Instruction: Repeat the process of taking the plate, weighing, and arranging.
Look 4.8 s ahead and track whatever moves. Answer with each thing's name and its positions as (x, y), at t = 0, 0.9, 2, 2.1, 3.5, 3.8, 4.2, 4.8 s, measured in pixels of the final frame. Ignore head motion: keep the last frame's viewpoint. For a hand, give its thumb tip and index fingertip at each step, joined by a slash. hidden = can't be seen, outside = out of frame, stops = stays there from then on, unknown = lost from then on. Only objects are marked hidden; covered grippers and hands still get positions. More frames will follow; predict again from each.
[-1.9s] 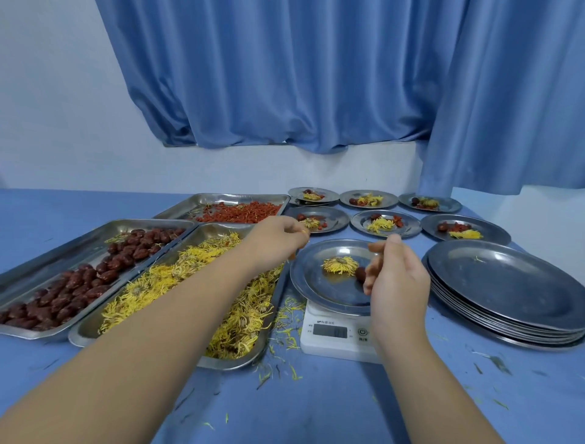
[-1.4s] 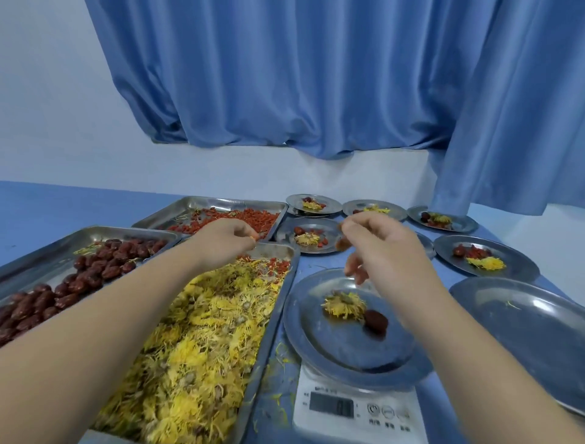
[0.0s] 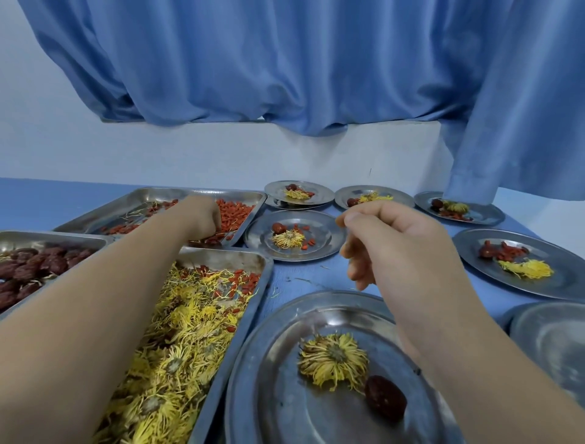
pinch of red goji berries: hidden (305, 295) outside outside outside stops
left hand: (206, 225)/(218, 232) (300, 289)/(325, 277) (307, 410)/(347, 408) (314, 423)/(347, 408) (309, 424)/(329, 384) (308, 426)/(347, 393) (323, 440)/(363, 400) (327, 395)/(361, 388)
right hand: (347, 218)/(334, 229) (379, 164)/(369, 165) (355, 338)/(362, 322) (374, 348)/(392, 360) outside outside outside outside

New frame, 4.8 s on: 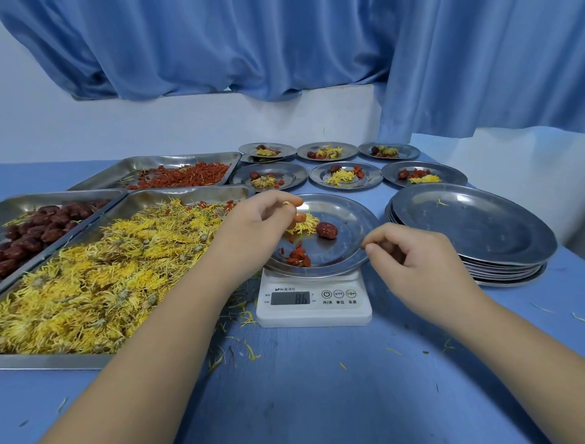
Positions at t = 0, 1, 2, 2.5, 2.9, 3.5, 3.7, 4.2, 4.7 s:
round steel plate: (317, 234) (309, 223) (262, 162) (264, 170) stops
pinch of red goji berries: (298, 257) (298, 242) (249, 167) (250, 176) (255, 180) stops
left hand: (291, 203)/(306, 199) (207, 178)/(218, 170) (168, 183)/(196, 164) (169, 183)/(195, 164) (171, 184)/(194, 165) (209, 178)/(231, 174) (233, 182)/(250, 181) (250, 192)/(268, 193) (252, 194)/(270, 195)
right hand: (368, 248)/(362, 254) (361, 230)/(364, 225) (282, 172)/(290, 163) (277, 182)/(278, 174) (274, 181)/(281, 172) (308, 179)/(307, 171) (377, 218)/(371, 205) (433, 250)/(421, 232) (451, 233)/(433, 207)

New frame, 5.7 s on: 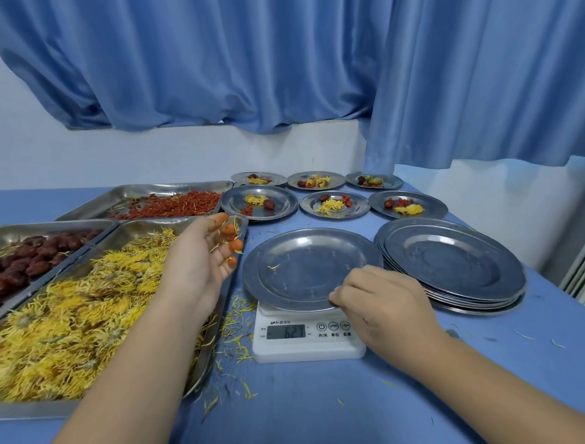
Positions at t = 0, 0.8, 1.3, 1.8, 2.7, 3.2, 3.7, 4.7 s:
left hand: (220, 219)/(228, 214) (219, 222)/(228, 215) (223, 222)/(232, 216) (228, 222)/(235, 216) (256, 228)/(265, 222) (159, 227)/(166, 224) (111, 278)/(121, 262) (137, 220)/(154, 217)
right hand: (357, 302)/(345, 302) (349, 330)/(349, 328) (338, 339)/(345, 332) (330, 341)/(346, 340) (353, 285)/(385, 300) (322, 296)/(363, 312) (340, 289)/(384, 310) (333, 293)/(378, 312)

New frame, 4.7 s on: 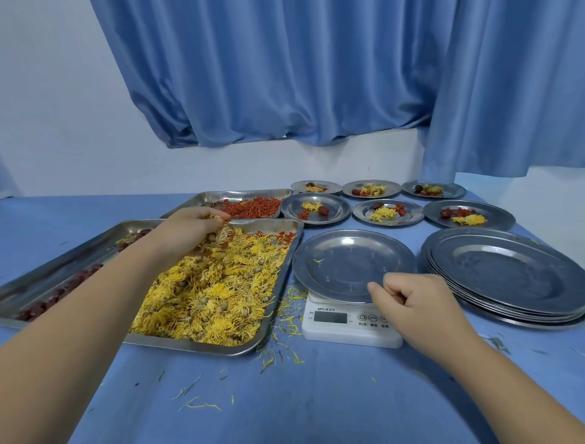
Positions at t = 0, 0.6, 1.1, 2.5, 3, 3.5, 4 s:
pale dried chrysanthemum flower: (212, 238) (318, 253) (354, 266) stops
dried red date: hidden hidden hidden hidden hidden (125, 284) (172, 249)
left hand: (221, 218)/(232, 217) (337, 245)/(340, 227) (364, 243)/(359, 236) (129, 275)/(142, 270) (117, 284)/(133, 278) (119, 286)/(134, 278) (176, 240)/(185, 232)
right hand: (371, 286)/(411, 305) (373, 278)/(414, 301) (378, 274)/(419, 295) (272, 303)/(277, 312) (281, 304)/(284, 315) (284, 302)/(287, 316) (293, 291)/(295, 304)

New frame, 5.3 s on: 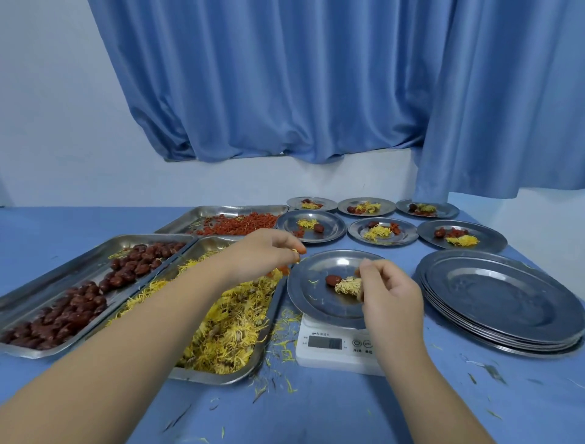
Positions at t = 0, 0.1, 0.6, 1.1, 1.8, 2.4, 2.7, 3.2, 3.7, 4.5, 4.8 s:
pinch of red goji berries: hidden hidden hidden hidden hidden (248, 228) (264, 220) (342, 253) (344, 269) stops
left hand: (299, 251)/(309, 250) (288, 243)/(296, 243) (241, 208)/(246, 210) (257, 228)/(257, 234) (260, 232)/(259, 239) (255, 222)/(258, 221) (270, 214)/(276, 210) (343, 248)/(354, 245) (350, 250)/(359, 238) (329, 249)/(339, 237) (338, 260)/(345, 240)
right hand: (365, 262)/(354, 280) (361, 261)/(353, 287) (330, 202)/(327, 215) (337, 205)/(333, 222) (335, 205)/(332, 220) (339, 205)/(336, 219) (345, 193)/(342, 209) (366, 166)/(365, 181) (366, 204)/(371, 218) (363, 231)/(369, 238) (358, 238)/(364, 245)

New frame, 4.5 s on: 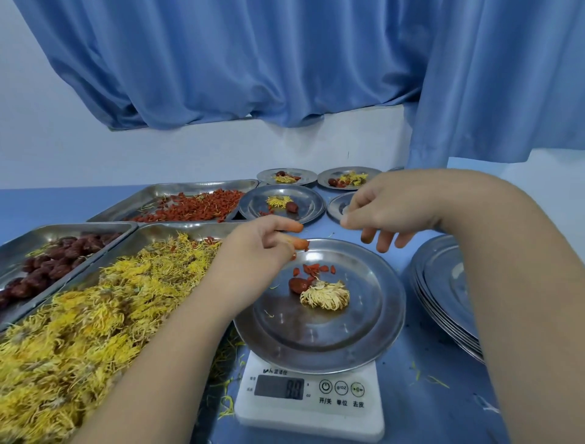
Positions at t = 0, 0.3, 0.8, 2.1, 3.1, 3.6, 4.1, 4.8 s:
round steel plate: (319, 304) (319, 304) (319, 304) (319, 304) (319, 304) (319, 304) (347, 252) (398, 142)
pale dried chrysanthemum flower: (325, 295) (325, 295) (325, 295) (325, 295) (325, 295) (325, 295) (354, 247) (406, 142)
dried red date: (299, 286) (299, 286) (299, 286) (299, 286) (299, 286) (299, 286) (322, 239) (381, 143)
pinch of red goji berries: (314, 270) (314, 270) (314, 270) (314, 270) (314, 270) (314, 270) (337, 227) (388, 139)
left hand: (290, 245)/(304, 227) (303, 260)/(312, 232) (289, 246)/(302, 228) (283, 229)/(289, 214) (273, 233)/(281, 250) (246, 213)/(269, 233) (203, 171)/(251, 184) (262, 133)/(282, 128)
right hand: (337, 219)/(346, 228) (330, 229)/(340, 238) (327, 237)/(337, 246) (324, 221)/(336, 225) (388, 315)/(381, 309) (388, 311)/(394, 312) (432, 265)/(440, 258) (465, 140)/(468, 132)

